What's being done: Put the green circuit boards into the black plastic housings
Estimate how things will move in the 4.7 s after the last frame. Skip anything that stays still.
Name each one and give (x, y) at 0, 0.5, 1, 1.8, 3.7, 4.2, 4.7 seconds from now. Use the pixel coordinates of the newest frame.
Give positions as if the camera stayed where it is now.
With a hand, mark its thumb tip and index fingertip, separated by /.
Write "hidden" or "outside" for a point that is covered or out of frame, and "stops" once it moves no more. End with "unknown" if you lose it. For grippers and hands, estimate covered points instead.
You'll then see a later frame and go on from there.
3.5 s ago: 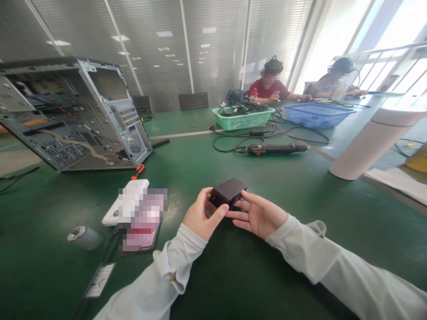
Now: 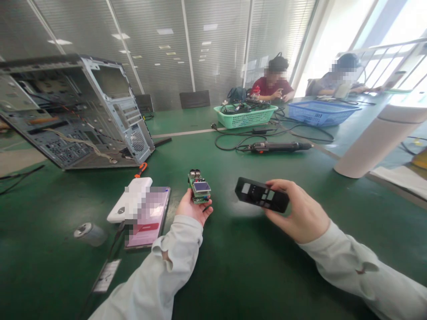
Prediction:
green circuit board with display: (199, 187) (203, 189) (215, 192) (240, 228) hidden hidden hidden
left hand: (191, 189)/(206, 186) (197, 189)/(213, 186) (206, 186)/(217, 193) (231, 199)/(233, 214) (209, 188)/(220, 198) stops

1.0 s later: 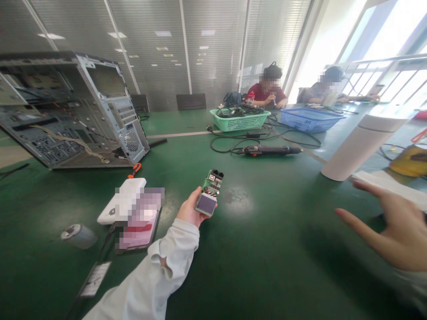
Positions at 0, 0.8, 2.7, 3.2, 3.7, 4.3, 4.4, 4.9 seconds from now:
green circuit board with display: (210, 193) (233, 228) hidden hidden hidden hidden hidden hidden
black plastic housing: hidden hidden hidden hidden (333, 204) (227, 208) (227, 205) (239, 205)
green circuit board with display: hidden hidden hidden hidden (331, 199) (224, 207) (224, 203) hidden
left hand: (202, 187)/(212, 194) (226, 200)/(227, 214) (204, 189)/(215, 199) (206, 189)/(215, 199) (206, 190)/(215, 199) (207, 193)/(213, 193) (206, 192)/(213, 193) (226, 206)/(226, 199)

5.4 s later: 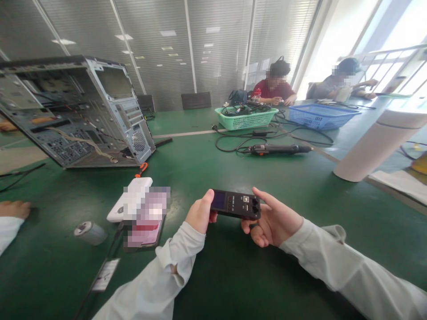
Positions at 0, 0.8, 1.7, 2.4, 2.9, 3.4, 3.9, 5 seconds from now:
black plastic housing: (235, 204) (240, 199) (249, 198) (245, 212) (250, 204) (252, 194) (245, 193) hidden
green circuit board with display: hidden (238, 199) (240, 189) (229, 213) (212, 194) (204, 191) stops
left hand: (210, 188)/(217, 211) (233, 213)/(225, 194) (235, 203)/(228, 207) (231, 203)/(234, 209) (203, 187)/(218, 195) (197, 189)/(215, 190) stops
right hand: (249, 189)/(243, 215) (244, 212)/(245, 185) (245, 198)/(246, 190) (240, 210)/(241, 190) (254, 193)/(257, 185) (257, 187)/(248, 197) (245, 206)/(253, 191) unknown

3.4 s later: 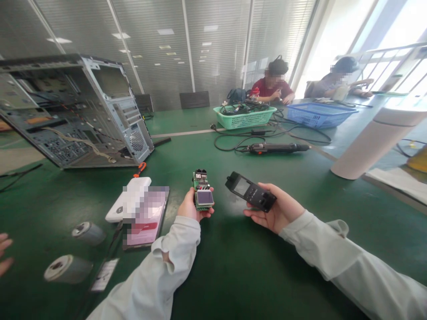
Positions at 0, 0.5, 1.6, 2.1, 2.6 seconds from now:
green circuit board with display: (203, 190) (203, 190) (204, 190) (205, 191) (215, 197)
left hand: (195, 188)/(214, 188) (193, 187)/(213, 188) (196, 188)/(214, 189) (196, 188)/(214, 190) (208, 188)/(220, 202)
right hand: (255, 185)/(246, 195) (244, 204)/(251, 189) unknown

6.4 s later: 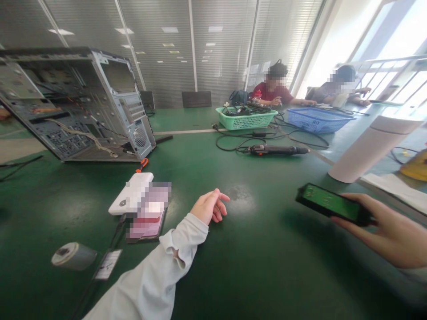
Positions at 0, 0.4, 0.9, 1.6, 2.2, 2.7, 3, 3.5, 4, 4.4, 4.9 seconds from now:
black plastic housing: hidden (233, 199) (235, 197) (244, 199) (244, 196) (261, 203) (264, 205) (246, 199) (245, 203) (250, 207) (246, 198)
green circuit board with display: hidden (230, 196) (233, 194) (239, 192) (243, 189) (272, 201) (272, 198) (244, 200) hidden hidden hidden
left hand: (220, 187)/(228, 201) (218, 188)/(214, 188) (218, 189)/(217, 184) (235, 201)/(229, 192) (227, 213)/(237, 199) (230, 215)/(244, 189) (227, 209)/(239, 196) (235, 208)/(239, 196) (241, 207)/(238, 204) (247, 210)/(246, 207) (235, 201)/(237, 200)

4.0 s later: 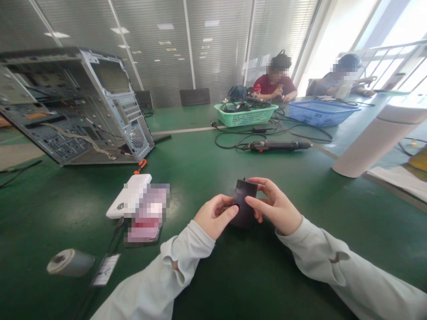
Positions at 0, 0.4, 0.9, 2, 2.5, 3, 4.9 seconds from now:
black plastic housing: (244, 204) (249, 207) (246, 198) (259, 199) (252, 186) (251, 184) hidden
green circuit board with display: hidden hidden hidden (224, 196) (213, 188) (213, 188) (226, 198)
left hand: (240, 208)/(238, 204) (246, 210)/(246, 207) (234, 201)/(236, 200) (222, 189)/(226, 199) (209, 183)/(216, 188) (210, 184)/(216, 189) (219, 188)/(226, 200)
right hand: (245, 197)/(250, 181) (250, 188)/(257, 188) (252, 184)/(262, 184) (261, 184)/(257, 186) (264, 185)/(252, 184) (258, 185)/(248, 190) unknown

